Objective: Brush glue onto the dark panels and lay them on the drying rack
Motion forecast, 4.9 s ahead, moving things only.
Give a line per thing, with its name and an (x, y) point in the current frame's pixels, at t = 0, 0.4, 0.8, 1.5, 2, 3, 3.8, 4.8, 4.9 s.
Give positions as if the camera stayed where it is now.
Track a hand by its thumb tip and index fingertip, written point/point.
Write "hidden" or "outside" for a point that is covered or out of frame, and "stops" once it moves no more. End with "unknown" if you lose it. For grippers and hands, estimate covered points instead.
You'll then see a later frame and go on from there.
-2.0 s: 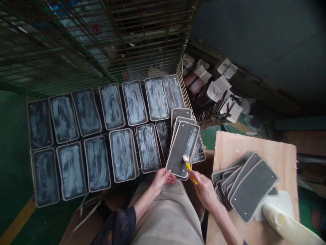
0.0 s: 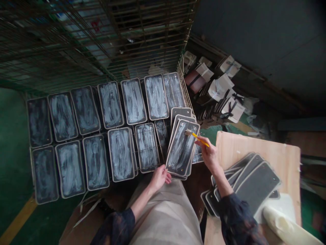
yellow-handled glue brush: (197, 137) (188, 160) (192, 155) (180, 182) (197, 170) (200, 130) (213, 157) (200, 153) (200, 153)
dark panel with pale edging: (182, 147) (182, 148) (183, 148) (183, 149) (183, 149) (184, 149) (185, 150) (142, 152) (142, 153)
left hand: (170, 168)/(168, 173) (170, 168)/(167, 173) (171, 169)/(169, 172) (171, 170)/(171, 172) (171, 170)/(170, 173) (174, 169)/(169, 166) (170, 168)/(172, 163) (138, 177)/(137, 175) (138, 177)/(137, 176)
right hand: (199, 143)/(197, 139) (192, 165)/(187, 161) (195, 163)/(190, 157) (183, 191)/(180, 184) (199, 177)/(197, 170) (202, 136)/(199, 132) (203, 163)/(201, 155) (186, 163)/(186, 157) (186, 163)/(186, 157)

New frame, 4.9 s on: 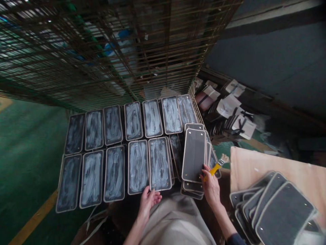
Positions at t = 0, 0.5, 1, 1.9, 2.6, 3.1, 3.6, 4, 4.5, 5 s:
yellow-handled glue brush: (216, 167) (235, 184) outside outside outside outside outside outside (223, 157) (211, 153)
dark panel with pale edging: (194, 156) (201, 158) (205, 160) (211, 163) (212, 163) (210, 163) (211, 163) (212, 164) (205, 160) (198, 158)
left hand: (156, 190)/(154, 189) (173, 199)/(168, 202) (193, 174)/(185, 171) (197, 175)/(189, 172) (198, 177)/(190, 174) (197, 177)/(189, 174) (198, 184)/(190, 179) (197, 181)/(193, 179) (193, 178)/(187, 178) (191, 176)/(186, 178)
right hand: (202, 177)/(202, 172) (227, 193)/(221, 182) outside outside outside outside outside outside (227, 165)/(221, 158) (213, 159)/(210, 155)

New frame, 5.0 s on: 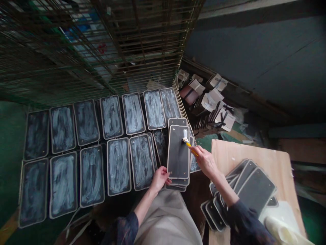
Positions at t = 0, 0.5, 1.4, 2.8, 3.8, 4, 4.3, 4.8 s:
yellow-handled glue brush: (191, 147) (180, 177) (178, 166) (186, 168) (178, 182) (191, 170) (180, 154) (186, 131)
dark panel with pale edging: (178, 152) (177, 151) (177, 150) (178, 148) (177, 150) (177, 150) (178, 149) (180, 146)
right hand: (193, 152)/(190, 149) (185, 183)/(180, 181) (183, 172)/(177, 171) (191, 177)/(185, 173) (182, 188)/(179, 184) (194, 177)/(192, 172) (184, 158)/(182, 155) (189, 134)/(188, 132)

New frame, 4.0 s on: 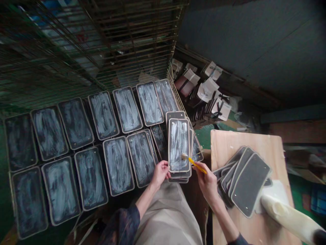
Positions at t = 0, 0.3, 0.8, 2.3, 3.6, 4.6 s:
yellow-handled glue brush: (194, 163) (182, 148) (186, 124) (208, 142) (223, 158) outside
dark panel with pale edging: (179, 145) (179, 146) (179, 146) (182, 134) (172, 99) (171, 101)
dark panel with pale edging: hidden hidden hidden (194, 158) (200, 152) outside
small stack of dark panels: (179, 146) (179, 146) (179, 146) (179, 146) (194, 149) (234, 201)
left hand: (171, 165)/(170, 165) (172, 164)/(170, 164) (171, 163)/(170, 162) (177, 137)/(176, 132) (174, 112)/(169, 112) (271, 230)/(252, 196)
right hand: (197, 169)/(195, 164) (186, 152)/(183, 149) (189, 127)/(188, 125) (193, 146)/(192, 146) (202, 162)/(208, 160) (278, 235)/(281, 237)

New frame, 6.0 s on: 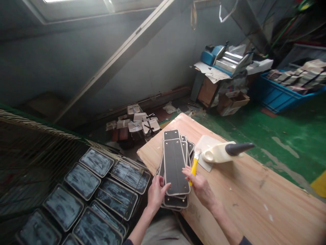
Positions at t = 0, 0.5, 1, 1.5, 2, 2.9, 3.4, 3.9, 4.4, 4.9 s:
yellow-handled glue brush: (194, 167) (178, 152) (173, 149) (177, 179) (169, 176) (167, 159) (165, 183) (174, 163) (171, 155) (173, 159)
dark panel with pale edging: (176, 167) (172, 169) (168, 169) stops
left hand: (169, 182)/(164, 180) (168, 188)/(165, 193) (166, 188)/(163, 191) (164, 187)/(161, 191) (164, 187)/(162, 188) (162, 187)/(160, 188) (161, 186)/(160, 187) (163, 188)/(161, 189) stops
right hand: (191, 178)/(182, 172) (180, 160)/(176, 154) (175, 152)/(171, 148) (179, 186)/(175, 181) (172, 172)/(171, 173) (171, 160)/(169, 159) (170, 188)/(167, 187) (179, 162)/(178, 161) (174, 161)/(171, 158) (177, 164)/(174, 161)

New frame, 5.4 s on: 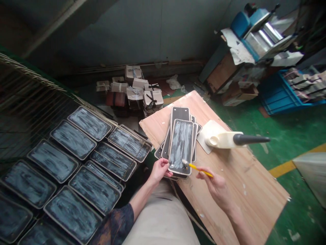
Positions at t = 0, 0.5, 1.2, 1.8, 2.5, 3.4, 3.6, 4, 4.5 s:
yellow-handled glue brush: (196, 168) (188, 176) (200, 142) (196, 170) (191, 155) (195, 130) (198, 131) (205, 139) (193, 141)
dark panel with pale edging: (181, 146) (181, 146) (180, 146) (182, 146) (182, 147) (180, 149) (181, 149) (180, 150) (122, 153)
left hand: (172, 162)/(169, 163) (172, 163)/(169, 164) (172, 163)/(170, 164) (172, 163)/(169, 163) (172, 162)/(172, 162) (171, 162)/(171, 161) (170, 162)/(170, 161) (164, 161)/(166, 156) (112, 176)/(112, 171)
right hand: (202, 174)/(197, 169) (195, 182)/(190, 177) (204, 148)/(202, 144) (199, 170)/(196, 171) (196, 156)/(192, 155) (197, 134)/(196, 130) (199, 135)/(199, 131) (199, 146)/(199, 140) (187, 148)/(186, 142)

